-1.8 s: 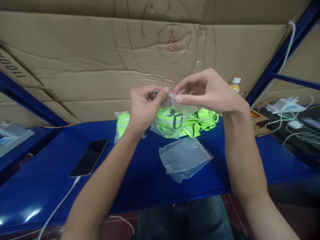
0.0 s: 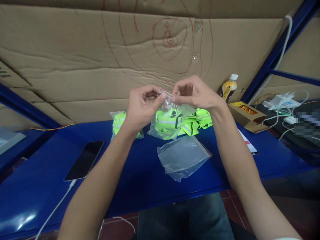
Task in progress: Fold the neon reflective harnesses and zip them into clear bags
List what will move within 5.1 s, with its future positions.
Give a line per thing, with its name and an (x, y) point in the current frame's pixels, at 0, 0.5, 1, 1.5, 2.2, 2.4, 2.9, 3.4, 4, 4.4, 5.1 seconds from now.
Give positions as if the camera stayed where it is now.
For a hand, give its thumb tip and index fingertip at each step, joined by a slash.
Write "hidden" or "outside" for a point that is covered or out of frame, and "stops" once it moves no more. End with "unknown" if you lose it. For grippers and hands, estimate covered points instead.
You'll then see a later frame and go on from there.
clear zip bag with folded neon harness: (166, 119) (166, 118) (164, 117) (161, 115) (158, 110) (157, 112) (167, 102) (152, 124) (149, 124) stops
neon reflective harness with black buckle: (189, 124) (189, 124) (189, 124) (189, 124) (189, 124) (189, 124) (189, 124) (189, 124) (187, 124) (180, 109) (190, 80)
left hand: (176, 97)/(166, 97) (174, 96)/(167, 98) (171, 94)/(167, 96) (168, 93)/(161, 94) (158, 87)/(153, 91) (157, 87)/(153, 90) (171, 107)/(167, 98) (153, 114)/(142, 101) (164, 120)/(159, 111) (168, 104)/(165, 102) (176, 87)/(169, 77)
right hand: (167, 105)/(176, 102) (166, 106)/(176, 103) (165, 105)/(174, 102) (164, 100)/(173, 98) (167, 97)/(175, 96) (168, 97)/(176, 97) (174, 79)/(177, 84) (183, 119)/(188, 113) (181, 128)/(181, 116) (180, 110)/(179, 100) (176, 82)/(179, 73)

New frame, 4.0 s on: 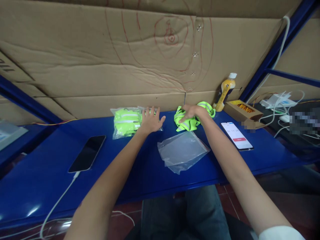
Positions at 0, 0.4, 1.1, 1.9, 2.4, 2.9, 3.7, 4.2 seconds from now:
neon reflective harness with black buckle: (186, 119) (180, 103) (188, 74) (183, 58) (172, 77) (180, 68) (196, 86) (186, 91)
left hand: (164, 117)/(159, 108) (168, 100)/(165, 99) (177, 83)/(169, 74) (158, 79)/(150, 67) (166, 74)/(158, 64) (166, 94)/(162, 79) (181, 91)/(178, 73) (168, 79)/(165, 85)
right hand: (180, 125)/(181, 113) (180, 106)/(179, 97) (177, 78)/(179, 70) (192, 76)/(191, 80) (169, 73)/(168, 72) (183, 60)/(186, 68) (192, 40)/(194, 56) (207, 45)/(202, 59)

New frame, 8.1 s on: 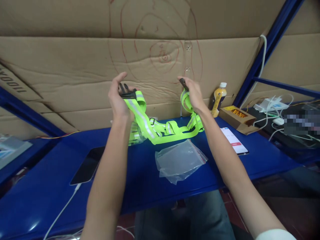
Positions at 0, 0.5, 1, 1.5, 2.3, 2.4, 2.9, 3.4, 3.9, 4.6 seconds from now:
neon reflective harness with black buckle: (162, 127) (170, 125) (171, 125) (171, 123) (169, 121) (170, 122) (168, 115) (167, 111) (165, 113) (158, 120)
left hand: (118, 77)/(125, 76) (154, 89)/(148, 100) (156, 96)/(160, 83) (170, 102)/(167, 79) (161, 85)/(160, 98) (164, 92)/(160, 98) (164, 97)/(158, 87) (161, 90)/(156, 91) (167, 104)/(163, 94) (162, 102)/(154, 92)
right hand: (185, 77)/(175, 79) (159, 97)/(158, 92) (164, 102)/(161, 100) (163, 105)/(163, 106) (168, 92)/(161, 94) (164, 96)/(160, 96) (169, 101)/(168, 97) (171, 93)/(160, 88) (165, 102)/(167, 99) (162, 109)/(149, 92)

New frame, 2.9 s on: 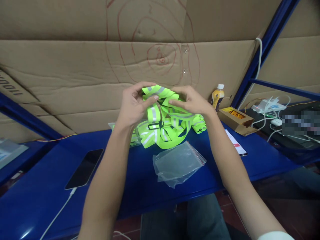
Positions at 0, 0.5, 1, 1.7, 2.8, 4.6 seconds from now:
neon reflective harness with black buckle: (165, 117) (164, 113) (162, 115) (155, 122) (153, 113) (167, 107)
left hand: (161, 99)/(155, 89) (158, 92)/(153, 93) (163, 106)/(160, 96) (158, 104)/(151, 95) (151, 95)/(150, 98) (167, 108)/(170, 104)
right hand: (166, 103)/(165, 99) (168, 95)/(156, 90) (162, 104)/(164, 101) (159, 112)/(146, 95) (163, 99)/(153, 94) (177, 85)/(169, 95)

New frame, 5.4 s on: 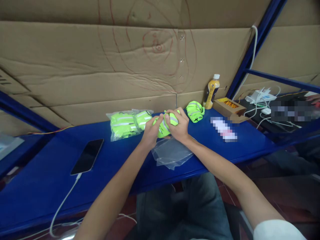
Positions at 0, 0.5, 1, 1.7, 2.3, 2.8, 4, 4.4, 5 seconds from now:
neon reflective harness with black buckle: (165, 124) (165, 125) (162, 129) (160, 127) (161, 127) (162, 123) (192, 108) (190, 109) (189, 111)
clear zip bag: (173, 151) (173, 151) (173, 151) (173, 151) (173, 151) (173, 151) (175, 140) (167, 134) (164, 136)
left hand: (167, 114)/(166, 119) (162, 120)/(161, 124) (164, 127)/(164, 122) (161, 113)/(155, 116) (162, 129)/(161, 117) (153, 119)/(156, 116) (183, 150)/(182, 125) (175, 140)/(171, 118) (173, 137)/(178, 129)
right hand: (165, 116)/(164, 114) (169, 115)/(163, 111) (160, 115)/(160, 122) (156, 127)/(152, 122) (167, 110)/(165, 120) (159, 116)/(163, 117) (191, 98)/(196, 100) (190, 100)/(193, 102) (188, 101)/(192, 103)

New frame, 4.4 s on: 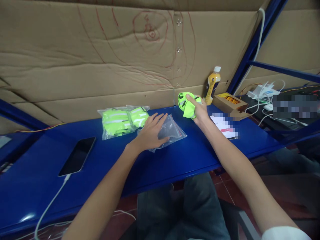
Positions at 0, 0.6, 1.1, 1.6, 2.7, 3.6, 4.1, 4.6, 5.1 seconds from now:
neon reflective harness with black buckle: (187, 105) (186, 107) (184, 108) (178, 118) (169, 120) (171, 119) (164, 124) (169, 121) (165, 126)
clear zip bag: (162, 132) (160, 134) (154, 127) (144, 130) (144, 128) (145, 125) (145, 129) (147, 125) (144, 125)
left hand: (171, 138)/(167, 115) (170, 135)/(175, 127) (164, 129)/(164, 128) (170, 128)/(168, 127) (167, 124)/(164, 115) (165, 126)/(165, 107) (168, 139)/(159, 112) (173, 132)/(164, 109) (165, 130)/(162, 117)
right hand: (187, 95)/(191, 97) (185, 95)/(190, 99) (182, 98)/(185, 98) (168, 117)/(176, 111) (163, 126)/(165, 114) (162, 119)/(167, 116) (158, 125)/(165, 117) (159, 118)/(166, 118) (157, 121)/(166, 125)

